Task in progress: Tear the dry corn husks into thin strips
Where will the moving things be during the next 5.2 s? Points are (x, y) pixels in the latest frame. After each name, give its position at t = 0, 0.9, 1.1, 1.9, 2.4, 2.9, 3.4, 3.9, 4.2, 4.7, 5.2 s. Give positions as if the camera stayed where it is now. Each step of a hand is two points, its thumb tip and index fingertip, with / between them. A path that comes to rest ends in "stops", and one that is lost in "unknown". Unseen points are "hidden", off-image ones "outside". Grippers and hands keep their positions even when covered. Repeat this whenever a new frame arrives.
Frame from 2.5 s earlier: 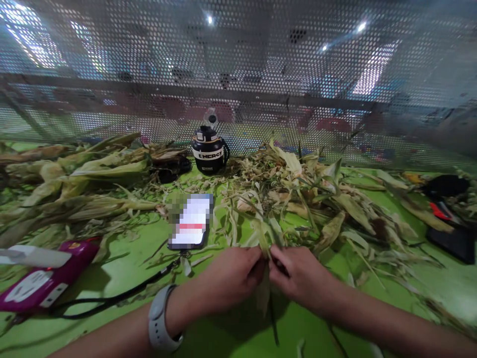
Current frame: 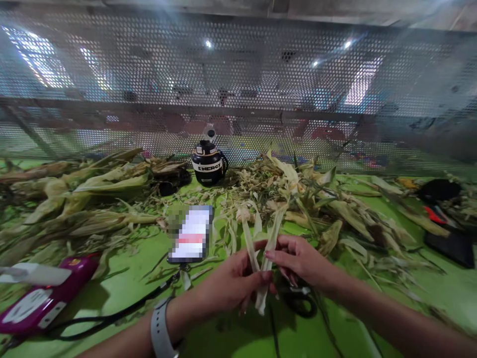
pale corn husk: (264, 265) (276, 255) (278, 255) (276, 252) (249, 260) (246, 264) (243, 268) (247, 251) (248, 245) (270, 278) (269, 281)
long pale corn husk strip: hidden hidden hidden hidden (273, 215) (282, 300) (263, 311) (260, 318) stops
left hand: (278, 275)/(274, 248) (267, 256)/(269, 280) (273, 272)/(269, 277) (276, 271)/(272, 272) (238, 219)/(235, 223) (261, 270)/(258, 273) (254, 259)/(244, 262) (258, 242)/(245, 251) (259, 241)/(248, 253) (270, 264)/(262, 277) (270, 266)/(262, 281)
right hand: (263, 254)/(266, 261) (275, 231)/(282, 239) (274, 231)/(281, 239) (271, 239)/(275, 246) (316, 196)/(322, 205) (287, 299)/(282, 302) (266, 330)/(278, 327) (268, 252)/(263, 228) (278, 232)/(277, 229) (263, 256)/(271, 263) (265, 268)/(265, 278)

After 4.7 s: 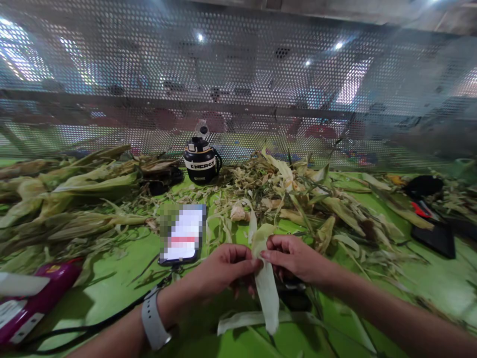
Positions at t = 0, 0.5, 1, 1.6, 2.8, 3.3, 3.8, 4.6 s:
pale corn husk: (265, 276) (264, 280) (266, 283) (265, 277) (260, 278) (259, 267) (268, 237) (258, 260)
left hand: (266, 263)/(257, 276) (266, 265)/(257, 280) (261, 269)/(250, 287) (249, 276)/(248, 288) (261, 258)/(253, 277) (257, 253)/(260, 264) (256, 246)/(262, 256) (255, 266)/(264, 272)
right hand: (258, 255)/(266, 262) (261, 267)/(260, 277) (265, 270)/(276, 279) (264, 269)/(271, 279) (259, 259)/(267, 259) (260, 250)/(265, 253) (272, 228)/(275, 239) (267, 275)/(254, 267)

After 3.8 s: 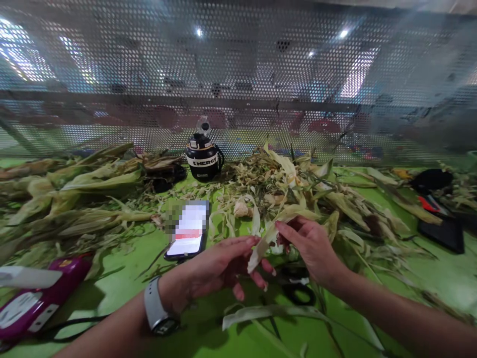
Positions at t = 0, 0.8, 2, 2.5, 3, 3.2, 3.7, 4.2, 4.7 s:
pale corn husk: (271, 232) (261, 255) (261, 264) (267, 243) (266, 243) (274, 239) (268, 235) (263, 201) (257, 203)
left hand: (259, 241)/(266, 251) (259, 260)/(267, 266) (268, 255)/(257, 266) (269, 241)/(264, 263) (265, 267)/(260, 257) (236, 314)/(242, 296) (256, 230)/(261, 235) (254, 190)/(255, 190) (249, 198)/(255, 194)
right hand: (276, 223)/(279, 234) (271, 270)/(258, 261) (275, 260)/(275, 268) (275, 257)/(276, 266) (273, 246)/(277, 258) (282, 235)/(285, 247) (273, 235)/(275, 244) (264, 199)/(268, 208) (255, 201)/(260, 208)

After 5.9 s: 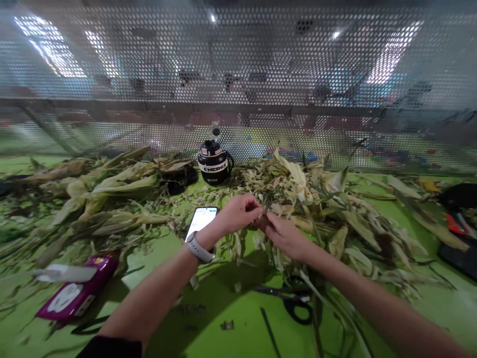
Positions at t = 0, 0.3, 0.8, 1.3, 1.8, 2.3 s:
pale corn husk: (264, 219) (263, 225) (263, 231) (267, 218) (266, 218) (264, 214)
left hand: (264, 210)/(259, 215) (264, 214)/(260, 219) (269, 212)/(263, 218) (275, 222)/(277, 210) (270, 211)/(272, 212) (267, 212)/(268, 210)
right hand: (262, 225)/(261, 227) (262, 231)/(258, 231) (258, 227)/(257, 232) (268, 214)/(266, 223) (268, 215)/(265, 223) (265, 217)/(268, 220)

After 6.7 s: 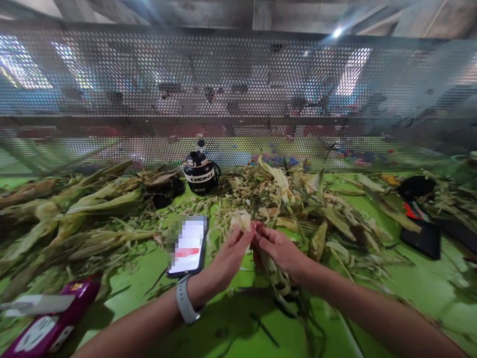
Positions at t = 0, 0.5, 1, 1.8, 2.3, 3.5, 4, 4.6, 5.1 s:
left hand: (256, 231)/(262, 229) (237, 207)/(245, 206) (235, 208)/(242, 204) (237, 209)/(243, 204) (240, 212)/(248, 207) (228, 200)/(240, 204) (245, 214)/(256, 213) (244, 213)/(251, 208) (245, 217)/(253, 207)
right hand: (252, 235)/(249, 242) (259, 231)/(262, 238) (261, 229)/(264, 231) (253, 242)/(257, 243) (257, 237)/(257, 248) (267, 233)/(266, 229) (257, 235)/(260, 238) (256, 229)/(260, 234) (248, 242)/(254, 241)

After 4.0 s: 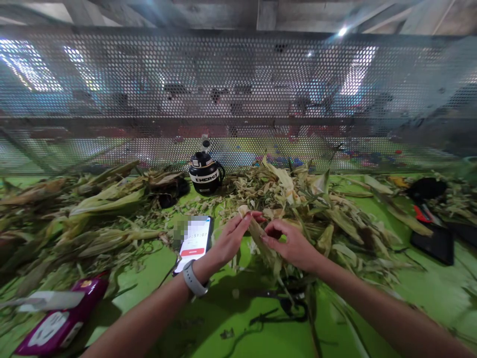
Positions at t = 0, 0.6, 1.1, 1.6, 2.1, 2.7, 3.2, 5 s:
pale corn husk: (257, 235) (257, 231) (254, 232) (255, 235) (255, 230) (253, 234) (249, 239) (280, 225)
left hand: (251, 215)/(262, 215) (250, 215)/(257, 209) (251, 218)/(258, 208) (252, 220)/(262, 211) (253, 215)/(261, 212) (250, 214)/(262, 219) (245, 211)/(253, 215) (270, 240)/(262, 257)
right hand: (263, 237)/(266, 239) (262, 231)/(266, 235) (254, 244)/(259, 243) (255, 248)/(261, 253) (259, 244)/(267, 239) (255, 249)/(255, 259) (248, 262)/(246, 264) (294, 205)/(287, 208)

